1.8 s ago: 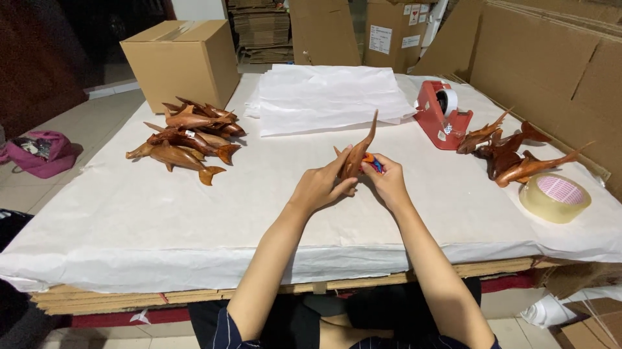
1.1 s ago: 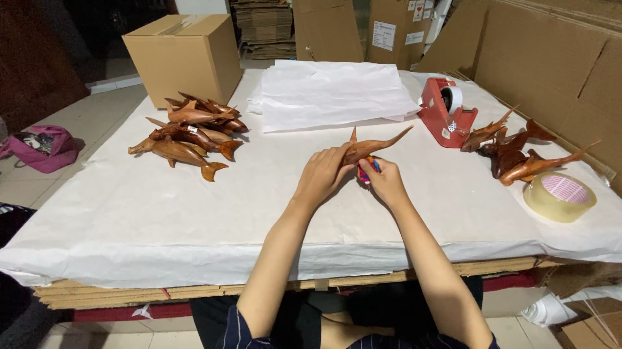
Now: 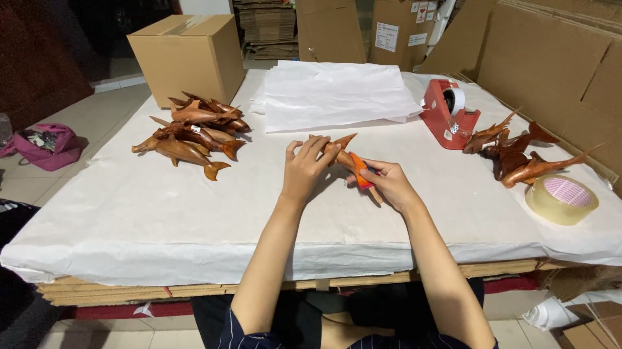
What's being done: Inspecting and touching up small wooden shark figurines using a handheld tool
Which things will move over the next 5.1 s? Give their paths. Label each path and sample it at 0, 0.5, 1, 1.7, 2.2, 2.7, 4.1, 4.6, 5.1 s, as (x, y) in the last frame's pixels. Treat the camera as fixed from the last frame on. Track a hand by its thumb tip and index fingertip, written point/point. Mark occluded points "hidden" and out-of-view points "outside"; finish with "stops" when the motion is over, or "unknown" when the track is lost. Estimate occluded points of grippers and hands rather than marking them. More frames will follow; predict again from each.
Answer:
wooden hammerhead shark figurine: (346, 161) (344, 160) (349, 147) (336, 151) (333, 152) (330, 155) (351, 163) (357, 172) (359, 176)
multicolored cloth: (362, 173) (365, 172) (374, 165) (363, 166) (359, 168) (357, 180) (368, 175) (378, 166) (381, 166)
left hand: (334, 154)/(336, 150) (329, 153)/(336, 148) (337, 157)/(337, 138) (336, 160)/(323, 132) (334, 154)/(311, 127) (335, 158)/(313, 141) (350, 176)/(349, 153) (348, 178)/(352, 163) (347, 182)/(352, 164)
right hand: (354, 170)/(352, 158) (353, 174)/(354, 159) (364, 162)/(370, 152) (360, 169)/(357, 158) (352, 174)/(351, 161) (349, 183)/(347, 170) (362, 166)/(365, 156) (378, 155)/(383, 143) (382, 151)/(385, 145)

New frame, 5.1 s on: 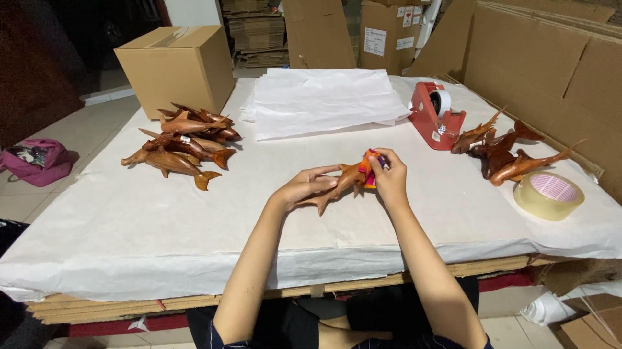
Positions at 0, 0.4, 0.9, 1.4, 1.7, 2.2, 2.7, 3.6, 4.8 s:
wooden hammerhead shark figurine: (348, 178) (355, 173) (348, 173) (350, 169) (338, 169) (348, 168) (338, 174) (345, 170) (352, 153)
multicolored cloth: (370, 168) (384, 165) (367, 166) (376, 156) (352, 152) (333, 167) (351, 161) (357, 151) (373, 167)
left hand: (336, 185)/(341, 167) (334, 189)/(335, 172) (328, 181)/(329, 171) (327, 175)/(327, 164) (324, 168)/(326, 163) (317, 168)/(325, 160) (323, 185)/(331, 172) (319, 161)/(324, 167) (334, 175)/(328, 153)
right hand: (371, 154)/(373, 147) (386, 154)/(390, 149) (367, 159)/(361, 154) (383, 155)/(380, 146) (353, 169)/(344, 157) (333, 181)/(326, 174) (351, 171)/(346, 161) (368, 154)/(358, 153) (370, 158)/(376, 150)

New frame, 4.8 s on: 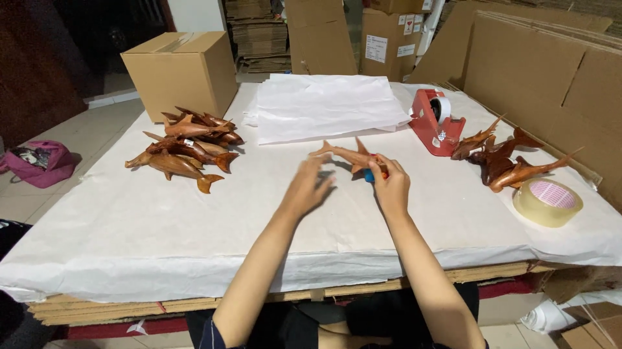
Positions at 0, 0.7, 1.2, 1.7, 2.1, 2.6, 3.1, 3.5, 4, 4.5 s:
wooden hammerhead shark figurine: (354, 157) (323, 160) (341, 179) (345, 175) (343, 175) (344, 178) (344, 178) (341, 175) (345, 180) (340, 176)
multicolored cloth: (374, 171) (365, 161) (350, 168) (357, 165) (374, 172) (360, 178) (371, 177) (346, 185) (367, 183) (360, 176)
left hand: (335, 178)/(330, 157) (321, 168)/(318, 153) (337, 186)/(337, 171) (330, 187)/(337, 173) (330, 187)/(336, 175) (338, 190)/(342, 177) (337, 189)/(337, 176) (334, 182)/(333, 174) stops
right hand: (371, 162)/(377, 154) (374, 163)/(369, 152) (357, 170)/(358, 168) (372, 167)/(370, 159) (386, 155)/(385, 163) (359, 179)/(354, 169) (371, 174)/(371, 158) (342, 184)/(338, 175) (375, 173)/(366, 164) (363, 178)/(353, 165)

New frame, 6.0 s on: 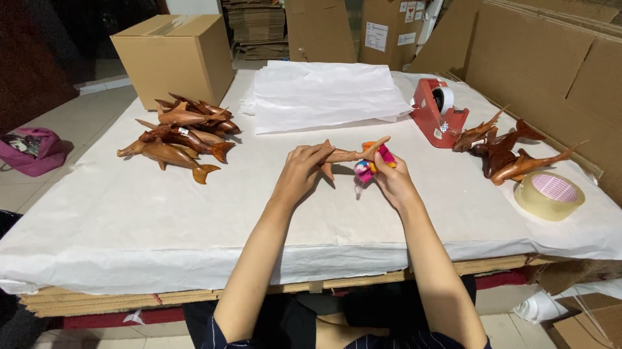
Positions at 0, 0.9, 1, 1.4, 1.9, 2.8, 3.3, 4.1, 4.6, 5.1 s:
multicolored cloth: (371, 163) (362, 178) (361, 178) (377, 172) (391, 160) (390, 156) (372, 150) (375, 159) (381, 158) (391, 158)
right hand: (373, 149)/(368, 151) (369, 157)/(352, 163) (356, 167)/(349, 162) (358, 166)/(366, 160) (382, 151)/(390, 144) (397, 147)/(396, 136) (374, 158)/(366, 146) (375, 157)/(372, 145) (381, 153)/(380, 142) (393, 158)/(390, 154)

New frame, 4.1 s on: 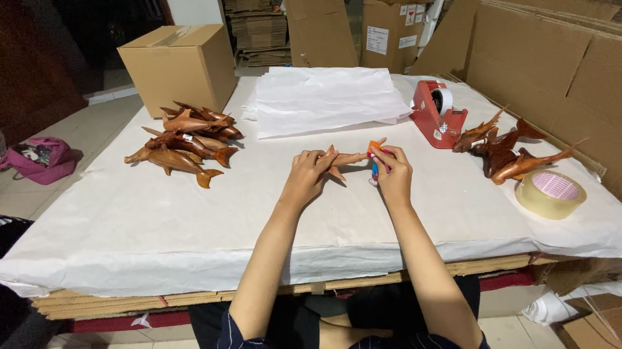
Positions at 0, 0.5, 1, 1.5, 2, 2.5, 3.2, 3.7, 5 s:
wooden hammerhead shark figurine: (342, 159) (335, 155) (344, 166) (344, 166) (344, 162) (345, 166) (343, 163) (347, 167) (345, 173)
multicolored cloth: (375, 160) (381, 159) (392, 159) (370, 164) (381, 169) (388, 161) (365, 164) (371, 163) (362, 162)
left hand: (325, 172)/(336, 155) (319, 170)/(329, 150) (327, 174)/(339, 161) (330, 173)/(340, 160) (325, 171)/(338, 158) (330, 175)/(340, 162) (336, 171)/(331, 146) (340, 177)/(335, 164) (346, 194)/(343, 165)
right hand: (376, 159)/(372, 147) (382, 155)/(380, 144) (394, 159)/(390, 155) (371, 164)/(365, 161) (377, 161)/(377, 157) (385, 152)/(384, 146) (362, 165)/(358, 156) (369, 163)/(367, 156) (362, 161)/(355, 149)

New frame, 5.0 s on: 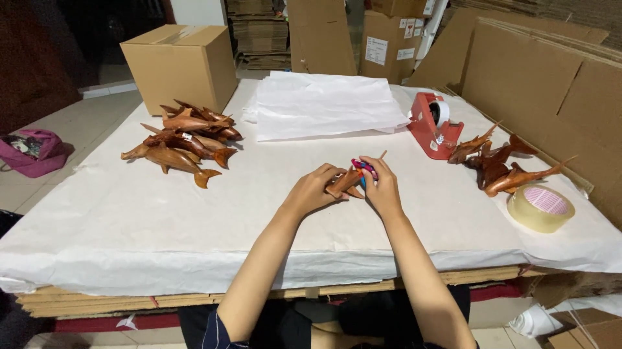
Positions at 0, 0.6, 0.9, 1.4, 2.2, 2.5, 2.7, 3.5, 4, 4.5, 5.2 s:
wooden hammerhead shark figurine: (347, 180) (346, 184) (349, 189) (350, 191) (327, 168) (331, 173) stops
multicolored cloth: (363, 171) (362, 179) (360, 182) (362, 175) (367, 173) (354, 178) (353, 186) (362, 180) (358, 180) (353, 187) (348, 189)
left hand: (347, 201)/(346, 173) (348, 202)/(347, 176) (350, 201)/(349, 176) (350, 208)/(350, 179) (330, 177)/(332, 164) (338, 184)/(338, 172) (337, 186)/(335, 172) (335, 189)/(333, 168) (326, 183)/(333, 164) stops
right hand: (364, 170)/(358, 157) (359, 176)/(351, 167) (354, 180)/(349, 171) (365, 173)/(359, 164) (369, 172)/(361, 161) (352, 181)/(346, 170) (353, 185)/(348, 179) (364, 179)/(358, 175) (358, 179)/(351, 174) (355, 188)/(347, 184) (354, 188)/(344, 189)

